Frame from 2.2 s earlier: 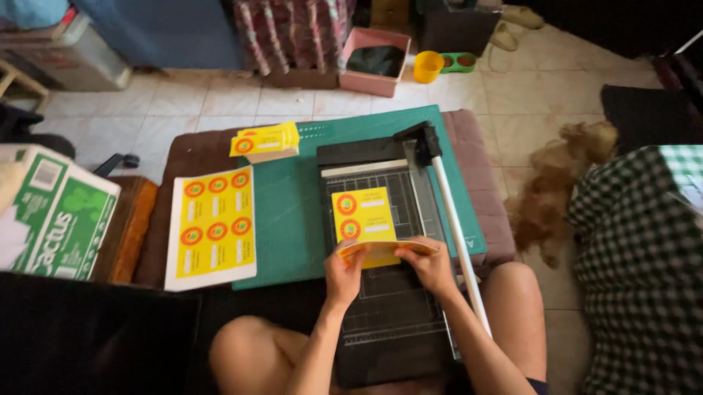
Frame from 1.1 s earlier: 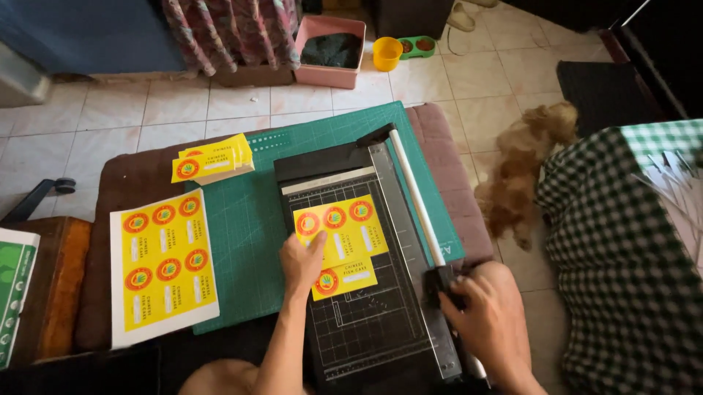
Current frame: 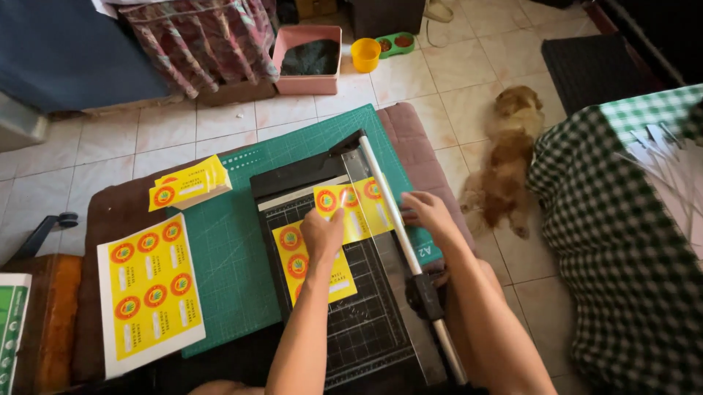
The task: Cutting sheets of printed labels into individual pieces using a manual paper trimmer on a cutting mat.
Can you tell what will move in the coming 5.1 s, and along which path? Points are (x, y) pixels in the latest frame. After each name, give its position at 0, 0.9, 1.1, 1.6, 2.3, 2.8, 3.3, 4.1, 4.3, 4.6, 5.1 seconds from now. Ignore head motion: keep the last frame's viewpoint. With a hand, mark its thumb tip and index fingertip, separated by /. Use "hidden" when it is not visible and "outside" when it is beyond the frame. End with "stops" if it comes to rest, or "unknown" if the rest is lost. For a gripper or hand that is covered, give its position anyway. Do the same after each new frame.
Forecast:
yellow label strip stack: (354, 208) (362, 203) stops
left hand: (349, 212)/(338, 219) (354, 229)/(346, 200) (355, 227)/(346, 198) (354, 228)/(346, 197) (352, 228)/(344, 200) (360, 216)/(356, 197) (364, 193)/(356, 198) (359, 189)/(355, 192) (359, 188)/(356, 190) (359, 190)/(353, 180) (363, 192)/(335, 133)
right hand: (403, 194)/(408, 192) (384, 195)/(383, 194) stops

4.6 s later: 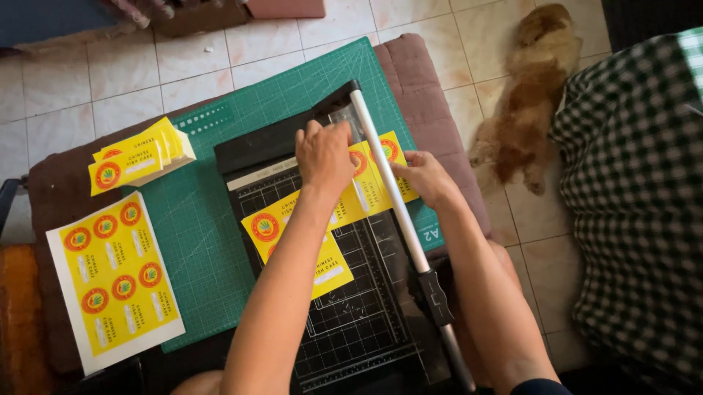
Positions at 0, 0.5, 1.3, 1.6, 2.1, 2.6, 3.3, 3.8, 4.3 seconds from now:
yellow label strip stack: (366, 180) (363, 182) (363, 182) (359, 182) (349, 191) (348, 187) (348, 191) (337, 201) (339, 198)
black trimmer blade slider: (433, 297) (433, 297) (415, 257) (398, 208) (376, 147) (355, 115) (360, 119) (357, 119) (437, 303)
single yellow label stack: hidden hidden hidden hidden hidden (404, 172) (445, 175) (456, 186) (456, 186)
left hand: (354, 160)/(346, 149) (359, 166)/(321, 87) (360, 162)/(325, 107) (358, 162)/(326, 108) (345, 155)/(326, 113) (339, 149)/(322, 87) (353, 221)/(339, 183) (346, 233)/(330, 192) (345, 228)/(334, 189)
right hand: (383, 168)/(384, 163) (384, 170)/(384, 166) (398, 252)/(425, 254) (380, 207)/(407, 210) (360, 151)/(386, 154) (362, 110)/(374, 109) (438, 197)/(464, 171) (351, 127)/(372, 103) (434, 311)/(455, 308)

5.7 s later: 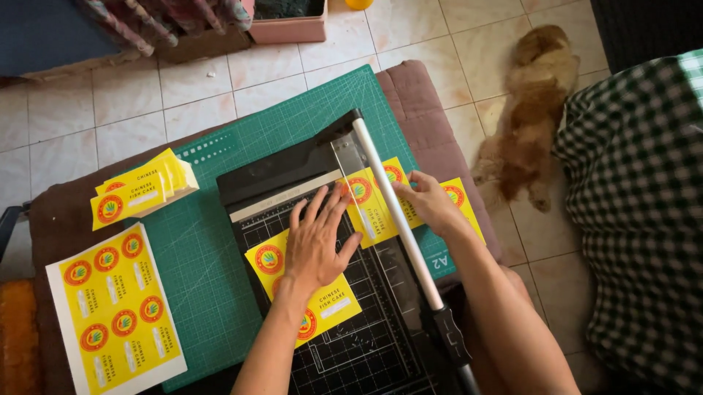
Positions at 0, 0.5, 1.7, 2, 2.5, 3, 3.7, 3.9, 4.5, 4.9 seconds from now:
black trimmer blade slider: (449, 335) (449, 335) (449, 335) (449, 335) (449, 335) (449, 335) (449, 335) (449, 335) (447, 325) (442, 322)
left hand: (362, 234)/(349, 196) (361, 235)/(349, 198) (359, 235)/(348, 197) (359, 236)/(348, 197) (360, 235)/(347, 197) (359, 235)/(347, 197) (358, 228)/(360, 202) (371, 216)/(359, 203) (357, 188)/(357, 187) (361, 185)/(321, 103)
right hand: (387, 185)/(398, 191) (387, 185)/(398, 192) (391, 184)/(401, 190) (386, 185)/(396, 191) (383, 184)/(393, 191) (385, 185)/(394, 191) (389, 184)/(399, 190) (391, 183)/(400, 188) (423, 290)/(450, 262) (426, 324)/(455, 327)

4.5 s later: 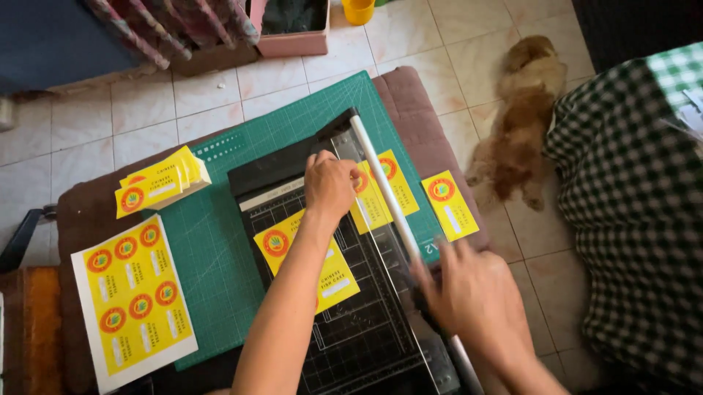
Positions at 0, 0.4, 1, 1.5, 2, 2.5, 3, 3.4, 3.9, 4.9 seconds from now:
yellow label strip stack: (379, 192) (379, 189) (374, 190) (365, 198) (366, 197) (357, 236) (361, 247) (363, 264) (333, 362) outside
black trimmer blade slider: (438, 298) (436, 302) (394, 205) (353, 129) (358, 137) stops
single yellow label stack: (449, 205) (449, 205) (449, 205) (449, 205) (449, 205) (449, 205) (444, 206) (448, 208) (402, 277) hidden
single yellow label stack: hidden hidden hidden hidden (399, 172) (398, 179) (442, 202) (447, 208) (400, 288) hidden
left hand: (356, 179)/(356, 178) (360, 176)/(323, 102) (360, 181)/(331, 132) (344, 173)/(329, 132) (375, 235)/(367, 206) (366, 272)/(360, 244) (362, 267)/(343, 201) (359, 277)/(345, 241) (337, 362)/(322, 354) outside
right hand: (414, 262)/(439, 239) (420, 301)/(447, 304) (378, 201)/(400, 205) (344, 125)/(365, 125) (405, 193)/(416, 168) (393, 185)/(405, 171) (444, 220)/(473, 194) (450, 220)/(465, 193) (422, 315)/(431, 300) outside/(354, 380)

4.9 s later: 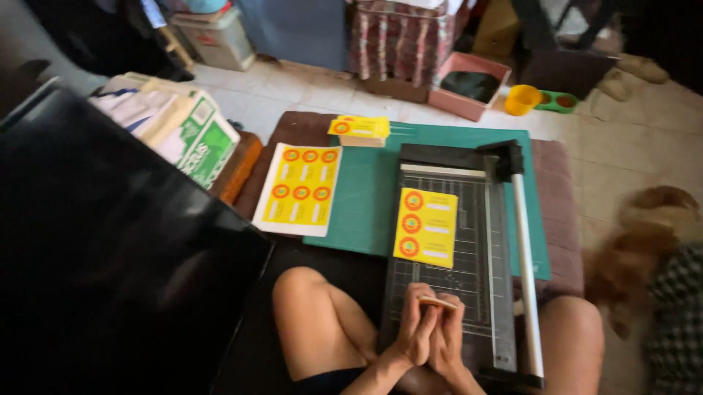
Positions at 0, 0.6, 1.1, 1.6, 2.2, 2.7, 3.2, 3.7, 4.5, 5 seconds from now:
yellow label strip stack: (436, 303) (417, 286) (346, 120) hidden hidden hidden hidden hidden hidden hidden
yellow label strip stack: (426, 227) (426, 227) (426, 227) (425, 228) (420, 227) (437, 227) (438, 230) (441, 225) (436, 220) (438, 220)
black trimmer blade slider: (510, 160) (510, 160) (510, 160) (510, 160) (510, 160) (510, 160) (510, 160) (510, 160) (509, 161) (516, 270)
left hand: (429, 309)/(435, 301) (423, 281)/(418, 257) (330, 114)/(332, 120) (364, 144)/(354, 138) (414, 227)/(410, 217) (433, 228)/(423, 224) (442, 235)/(431, 231) (446, 223)/(433, 223) (440, 216)/(427, 217) (442, 218)/(426, 219)
right hand: (435, 313)/(438, 302) (425, 295)/(425, 290) (440, 247)/(445, 238) (442, 241)/(458, 228) (425, 214)/(444, 187) (454, 227)/(467, 222) (448, 227)/(467, 224) (456, 218)/(464, 223) (503, 173)/(521, 163) (508, 270)/(533, 275)

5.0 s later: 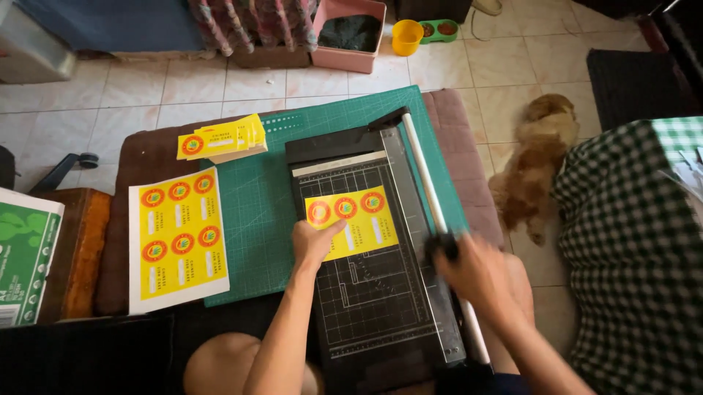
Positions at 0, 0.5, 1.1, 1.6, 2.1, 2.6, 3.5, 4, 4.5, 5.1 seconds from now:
yellow label strip stack: (351, 223) (354, 209) (391, 186) (397, 186) stops
black trimmer blade slider: (443, 250) (442, 259) (453, 273) stops
left hand: (353, 226)/(338, 229) (351, 211)/(333, 216) (390, 189)/(375, 193) (381, 206)/(376, 177) stops
right hand: (435, 259)/(460, 254) (411, 257)/(426, 195) (419, 178)/(418, 179) (418, 180)/(415, 177) (417, 175)/(416, 177) stops

